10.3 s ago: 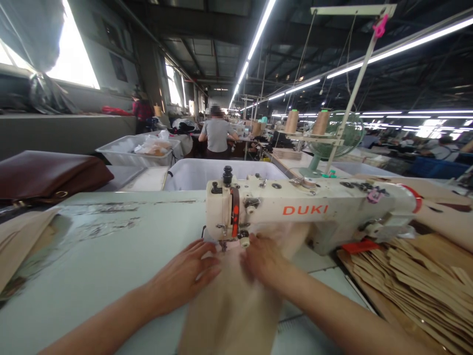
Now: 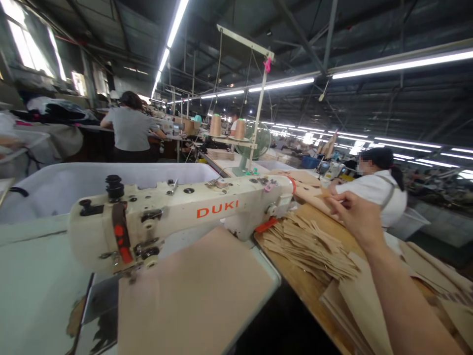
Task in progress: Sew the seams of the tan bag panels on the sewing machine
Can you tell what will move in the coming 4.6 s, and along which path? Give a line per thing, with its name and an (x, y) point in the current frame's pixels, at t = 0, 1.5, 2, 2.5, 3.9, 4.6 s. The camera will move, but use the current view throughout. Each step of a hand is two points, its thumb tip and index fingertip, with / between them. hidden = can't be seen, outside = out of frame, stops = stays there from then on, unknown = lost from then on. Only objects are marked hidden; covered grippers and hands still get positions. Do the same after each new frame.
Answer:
plain tan fabric panel: (194, 301) (220, 293) (208, 284) (196, 291) (211, 291) (224, 296)
tan zipper strip: (325, 199) outside (139, 347) outside outside outside
right hand: (324, 200)/(330, 204) (138, 331)/(126, 325) (137, 338)/(123, 317) (132, 339)/(120, 317) (131, 343)/(122, 317) (125, 353)/(123, 313)

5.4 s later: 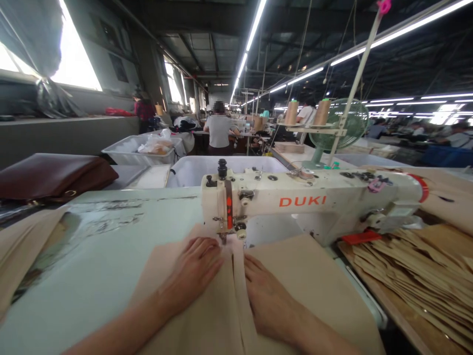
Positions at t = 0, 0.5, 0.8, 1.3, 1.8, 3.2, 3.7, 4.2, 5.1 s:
plain tan fabric panel: (304, 298) (304, 299) (304, 299) (305, 298) (301, 293) (302, 293) (309, 310) (301, 297) (306, 297)
tan fabric panel with slit: (192, 301) (181, 317) (175, 324) (171, 325) (177, 303) (180, 333) outside hidden outside
left hand: (221, 265)/(224, 257) (216, 287)/(219, 259) (215, 296)/(224, 268) (214, 299)/(226, 272) (222, 312)/(227, 270) outside/(219, 314) outside outside outside

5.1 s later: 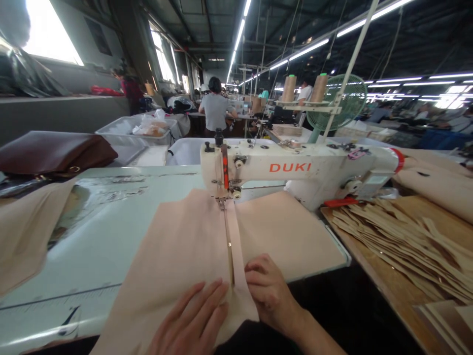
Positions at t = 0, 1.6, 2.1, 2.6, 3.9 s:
plain tan fabric panel: (287, 239) (275, 217) (275, 213) (269, 211) (268, 200)
tan zipper strip: (230, 251) (225, 221) (225, 224) (224, 220) hidden
tan fabric panel with slit: (185, 271) (189, 225) (188, 226) (186, 226) (186, 208)
right hand: (241, 293)/(243, 303) (225, 236)/(219, 227) (227, 218)/(226, 216) (229, 203)/(228, 201) (236, 218)/(221, 211)

